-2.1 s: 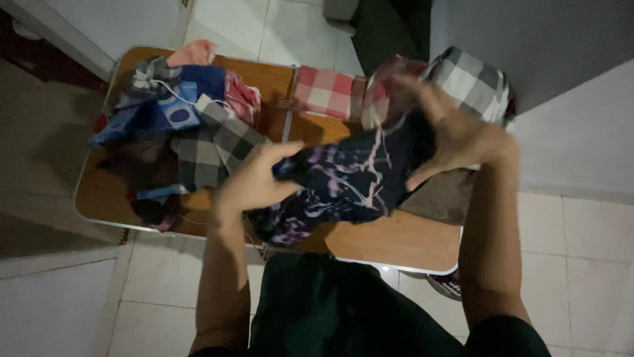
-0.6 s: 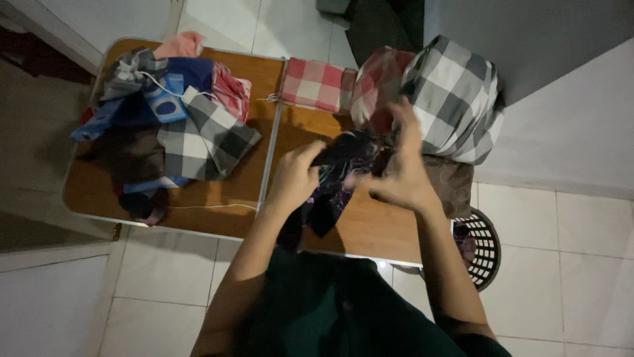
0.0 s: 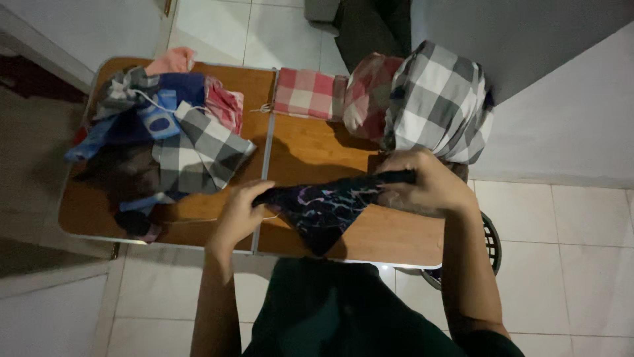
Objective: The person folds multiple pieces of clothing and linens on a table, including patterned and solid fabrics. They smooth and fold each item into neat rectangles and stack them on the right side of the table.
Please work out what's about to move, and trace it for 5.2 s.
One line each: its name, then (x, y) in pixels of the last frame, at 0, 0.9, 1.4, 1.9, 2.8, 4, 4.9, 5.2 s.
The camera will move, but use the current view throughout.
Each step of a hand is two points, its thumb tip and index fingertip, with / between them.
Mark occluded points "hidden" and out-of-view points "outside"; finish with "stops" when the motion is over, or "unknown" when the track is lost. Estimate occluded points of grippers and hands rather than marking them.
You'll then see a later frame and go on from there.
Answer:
black marble-patterned cloth: (325, 208) (323, 108) (308, 198) (300, 203) (301, 195) (291, 186) (297, 191) (300, 190)
left hand: (265, 202)/(274, 182) (236, 146)/(261, 131) (265, 261)/(274, 254) (264, 264)/(270, 261) (263, 241)/(265, 242) (259, 259)/(265, 255) (265, 263)/(272, 261) (271, 257)/(274, 249)
right hand: (382, 198)/(375, 178) (425, 156)/(414, 137) (359, 255)/(353, 244) (328, 227)/(325, 219) (335, 257)/(332, 239) (303, 133)/(303, 128) (293, 185)/(286, 180) (300, 239)/(284, 226)

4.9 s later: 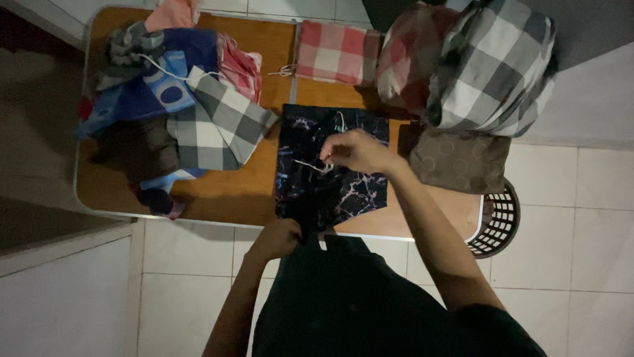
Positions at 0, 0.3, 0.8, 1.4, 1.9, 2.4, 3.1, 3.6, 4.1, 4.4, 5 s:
black marble-patterned cloth: (330, 169) (330, 164) (332, 164) (331, 145) (331, 150) (329, 154) (375, 146) (365, 153) (375, 153) (365, 156) (357, 161)
left hand: (294, 241)/(300, 238) (304, 240)/(306, 230) (278, 181)/(279, 176) (308, 111)/(302, 93) (319, 135)/(318, 112) (287, 168)/(270, 165) (396, 156)/(383, 139) (376, 110)/(364, 100) (386, 125)/(388, 108) (381, 147)/(392, 135) (364, 135)/(348, 119)
right hand: (330, 165)/(322, 159) (329, 215)/(310, 201) (383, 178)/(382, 170) (362, 121)/(377, 110) (330, 144)/(341, 122) (298, 200)/(310, 156) (379, 162)/(355, 151) (372, 164)/(362, 160) (368, 178)/(392, 168) (358, 175)/(379, 156) (376, 177)/(373, 183)

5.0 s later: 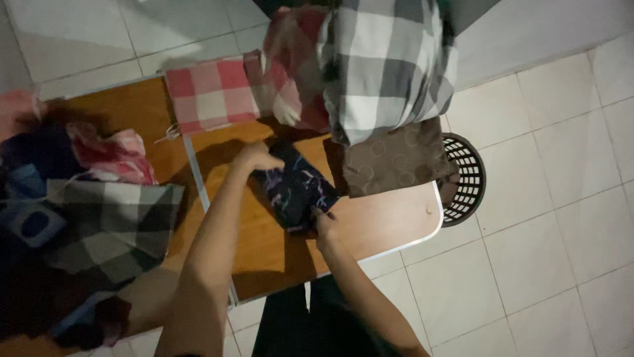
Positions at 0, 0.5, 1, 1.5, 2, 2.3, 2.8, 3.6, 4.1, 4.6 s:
black marble-patterned cloth: (295, 186) (383, 179) (393, 160) (389, 150) (382, 161) stops
blue circle-patterned cloth: (25, 213) (25, 213) (25, 213) (25, 213) (25, 213) (25, 213) (25, 213) (89, 242) (221, 276) (254, 214)
left hand: (284, 168)/(264, 155) (357, 181)/(343, 165) (373, 169)/(359, 145) (388, 180)/(395, 156) (297, 219)/(288, 196) (175, 251)/(146, 240) (40, 272)/outside (66, 285)/(44, 273) (120, 302)/(122, 286) (206, 223)/(187, 208)
right hand: (314, 205)/(315, 208) (423, 174)/(435, 171) (422, 153)/(446, 141) (390, 164)/(399, 138) (330, 184)/(347, 157) (211, 224)/(210, 190) (72, 254)/(33, 226) (141, 260)/(115, 257) (216, 232)/(215, 230) (283, 209)/(277, 180)

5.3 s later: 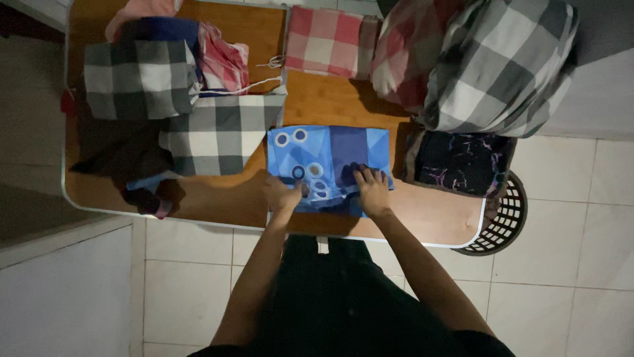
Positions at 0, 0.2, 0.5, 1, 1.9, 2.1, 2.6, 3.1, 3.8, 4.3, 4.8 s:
blue circle-patterned cloth: (329, 167) (331, 167) (332, 165) (334, 168) (323, 174) (324, 174) (324, 175) (319, 178) (324, 181) (324, 178) (356, 174)
left hand: (300, 182)/(273, 178) (305, 180)/(273, 175) (309, 183)/(278, 184) (334, 198)/(327, 163) (304, 211)/(306, 185) (311, 211)/(311, 185) (301, 189)/(308, 166) (292, 183)/(311, 147) (284, 197)/(272, 195) (294, 196)/(276, 188) (367, 213)/(368, 179)
right hand: (357, 197)/(355, 171) (362, 191)/(356, 169) (364, 183)/(357, 170) (366, 172)/(361, 166) (341, 212)/(351, 182) (351, 180)/(372, 161) (368, 151)/(385, 138) (324, 186)/(358, 137) (308, 198)/(319, 164) (309, 201)/(319, 163) (377, 167)/(366, 166)

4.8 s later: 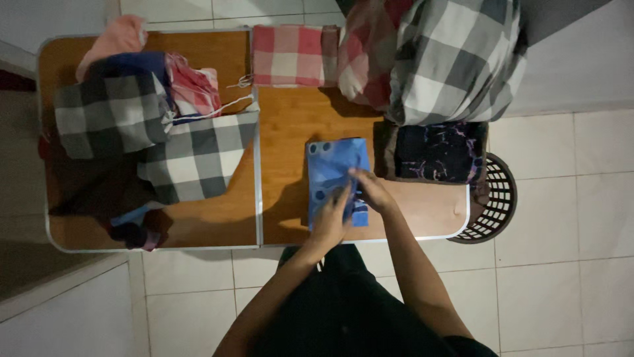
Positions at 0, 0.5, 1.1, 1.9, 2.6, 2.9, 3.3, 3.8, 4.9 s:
blue circle-patterned cloth: (337, 181) (339, 183) (352, 184) (450, 148) (438, 157) stops
gray and white checkered cloth: (196, 159) (196, 159) (196, 159) (196, 159) (196, 159) (196, 159) (196, 159) (196, 159) (174, 142)
left hand: (349, 217)/(344, 183) (327, 178)/(309, 159) (348, 181)/(355, 176) (416, 153)/(410, 144) (313, 214)/(297, 191) (300, 220)/(289, 194) (306, 221)/(290, 193) (243, 200)/(213, 186) (185, 170)/(180, 156)
right hand: (354, 172)/(345, 173) (353, 179)/(371, 160) (351, 220)/(360, 181) (468, 186)/(466, 155) (355, 218)/(362, 186) (351, 222)/(354, 190) (352, 228)/(353, 195) (306, 207)/(308, 179) (210, 197)/(191, 146)

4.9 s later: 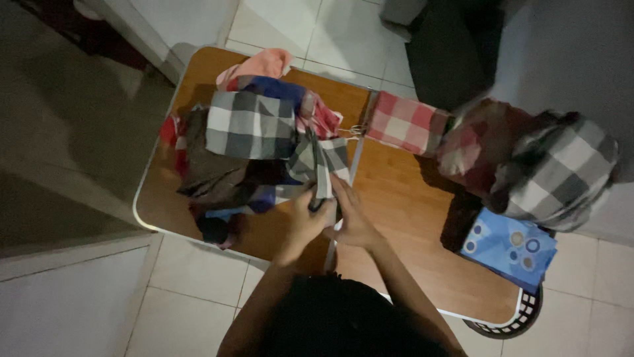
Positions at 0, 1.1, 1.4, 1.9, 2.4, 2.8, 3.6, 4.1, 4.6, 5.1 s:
gray and white checkered cloth: (319, 169) (370, 221) (376, 222) (373, 219) (391, 224) (417, 233) (464, 253) (471, 266) (473, 214) (473, 223)
left hand: (331, 199)/(329, 185) (356, 248)/(343, 238) (368, 249)/(346, 233) (363, 252)/(342, 247) (378, 220)/(375, 216) (390, 198)/(386, 186) (481, 254)/(459, 230) (392, 256)/(394, 244) (437, 162)/(451, 158) (409, 276)/(422, 263)
right hand: (329, 226)/(337, 178) (407, 252)/(425, 236) (413, 240)/(408, 240) (413, 248)/(407, 246) (415, 277)/(434, 234) (466, 248)/(464, 251) (500, 249)/(489, 255) (625, 264)/outside (598, 197)/(600, 194) (567, 293)/(555, 281)

